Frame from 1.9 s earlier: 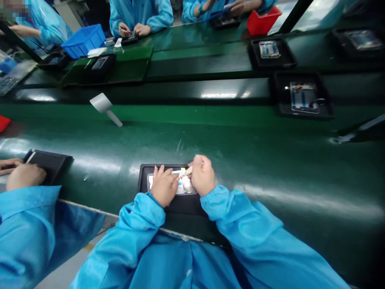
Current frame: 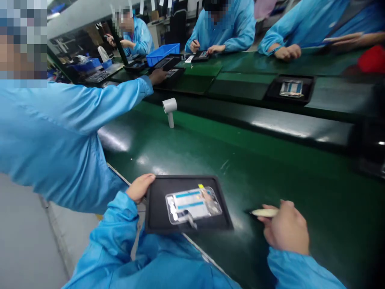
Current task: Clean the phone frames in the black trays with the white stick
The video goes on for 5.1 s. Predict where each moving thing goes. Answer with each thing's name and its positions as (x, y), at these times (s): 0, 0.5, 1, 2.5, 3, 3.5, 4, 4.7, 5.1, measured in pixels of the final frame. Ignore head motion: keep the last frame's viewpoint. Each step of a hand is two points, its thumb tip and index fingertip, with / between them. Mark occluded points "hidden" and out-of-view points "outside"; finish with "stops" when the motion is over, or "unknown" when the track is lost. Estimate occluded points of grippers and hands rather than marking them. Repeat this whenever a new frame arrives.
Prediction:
white stick: (265, 213) (261, 212) hidden hidden hidden hidden hidden hidden (264, 246)
black tray with phone frame: (188, 205) (103, 137) stops
black tray with phone frame: (374, 151) (374, 151) (374, 151) (234, 230) (218, 218) (223, 218) stops
left hand: (156, 178)/(160, 179) (150, 164)/(149, 163) (199, 180)/(195, 172) (195, 205)/(190, 193) (191, 185)/(190, 180) (193, 192)/(194, 185) (191, 196)/(194, 191) (219, 227)/(223, 226) (221, 219)/(225, 219)
right hand: (283, 201)/(278, 203) (277, 199)/(273, 202) (328, 178)/(326, 177) (216, 198)/(215, 186) (221, 197)/(226, 197) (250, 214)/(244, 211) (218, 197)/(213, 197) (228, 225)/(227, 239) (272, 218)/(259, 215)

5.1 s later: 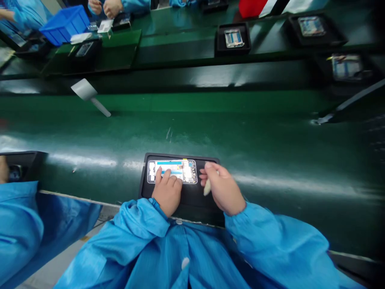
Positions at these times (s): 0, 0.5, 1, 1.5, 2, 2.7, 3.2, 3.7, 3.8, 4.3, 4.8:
white stick: (208, 187) (197, 179) (197, 181) hidden hidden (200, 178) (195, 181) (195, 182) (195, 181) (192, 182) (198, 171)
left hand: (178, 184)/(181, 183) (179, 184)/(182, 183) (180, 184)/(183, 184) (157, 197)/(161, 196) (175, 193)/(178, 191) (181, 183)/(183, 182) (182, 184)/(183, 182) (182, 185)/(183, 183) (183, 185)/(183, 182) (183, 185)/(183, 183) (178, 176)/(180, 175)
right hand: (206, 164)/(201, 165) (204, 172)/(202, 166) (205, 173)/(202, 167) (171, 178)/(161, 175) (164, 171)/(165, 177) (207, 172)/(208, 162) (199, 178)/(198, 170) (200, 179)/(198, 172) (201, 179)/(199, 172) (194, 178)/(188, 177) (210, 157)/(205, 155)

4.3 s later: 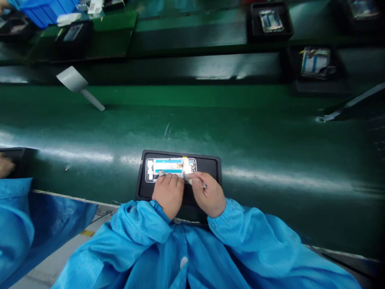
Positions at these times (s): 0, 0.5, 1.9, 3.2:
white stick: (191, 181) (197, 169) (189, 162) (186, 159)
left hand: (181, 184)/(181, 181) (176, 176)/(178, 174) (177, 167)/(180, 163) (176, 165)/(176, 164)
right hand: (193, 178)/(187, 176) (210, 155)/(204, 152) (195, 155)/(195, 147) (192, 147)/(192, 143)

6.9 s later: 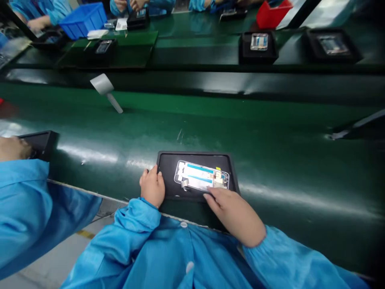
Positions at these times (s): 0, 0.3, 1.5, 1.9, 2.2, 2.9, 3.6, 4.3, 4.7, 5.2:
white stick: hidden hidden hidden (240, 219) (246, 201) (231, 191) (223, 183) (231, 190) (223, 182) (232, 182)
left hand: (158, 174)/(156, 166) (173, 195)/(179, 187) (204, 188)/(208, 184) (210, 191)/(211, 188) (207, 189)/(209, 188) (207, 189)/(210, 189) (207, 189)/(209, 188) (209, 189)/(210, 188) (207, 189)/(210, 187) (211, 172)/(213, 168)
right hand: (206, 196)/(203, 188) (193, 191)/(183, 182) (218, 194)/(213, 186) (217, 188)/(218, 195) (248, 174)/(240, 174) (242, 189)/(241, 183) (230, 180)/(220, 181) (241, 186)/(241, 181) (225, 184)/(218, 184) (252, 170)/(241, 169)

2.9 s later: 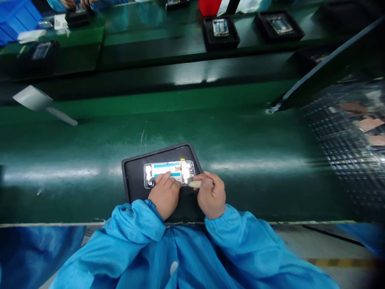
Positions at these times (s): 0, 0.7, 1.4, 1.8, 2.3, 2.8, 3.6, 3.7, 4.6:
white stick: (196, 184) (187, 178) (194, 183) (185, 178) (195, 175) (189, 168) (187, 166) (187, 167) (193, 163)
left hand: (177, 186)/(180, 185) (178, 186)/(180, 184) (179, 186)/(180, 184) (177, 186)/(180, 183) (178, 169)/(181, 164) (177, 170)/(176, 169) (178, 173)/(178, 168) (178, 173)/(178, 168) (174, 169)/(176, 168)
right hand: (203, 180)/(203, 173) (191, 175)/(186, 176) (201, 178)/(201, 172) (186, 180)/(182, 180) (208, 160)/(202, 160) (195, 153)/(192, 153) (193, 160)/(194, 154) (193, 161)/(194, 155) (205, 152)/(202, 150)

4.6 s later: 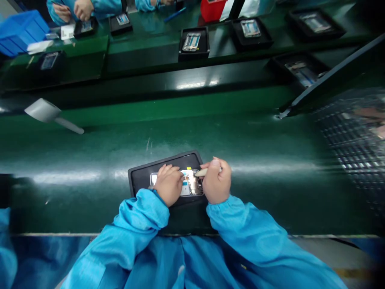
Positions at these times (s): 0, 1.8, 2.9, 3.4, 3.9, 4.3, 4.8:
white stick: (201, 173) (202, 171) (205, 165) stops
black tray with phone frame: (170, 185) (57, 172) outside stops
left hand: (181, 177)/(183, 176) (74, 195)/(66, 191) (162, 182)/(161, 180) stops
right hand: (213, 161)/(210, 159) (207, 155)/(209, 157) (200, 152)/(199, 151) stops

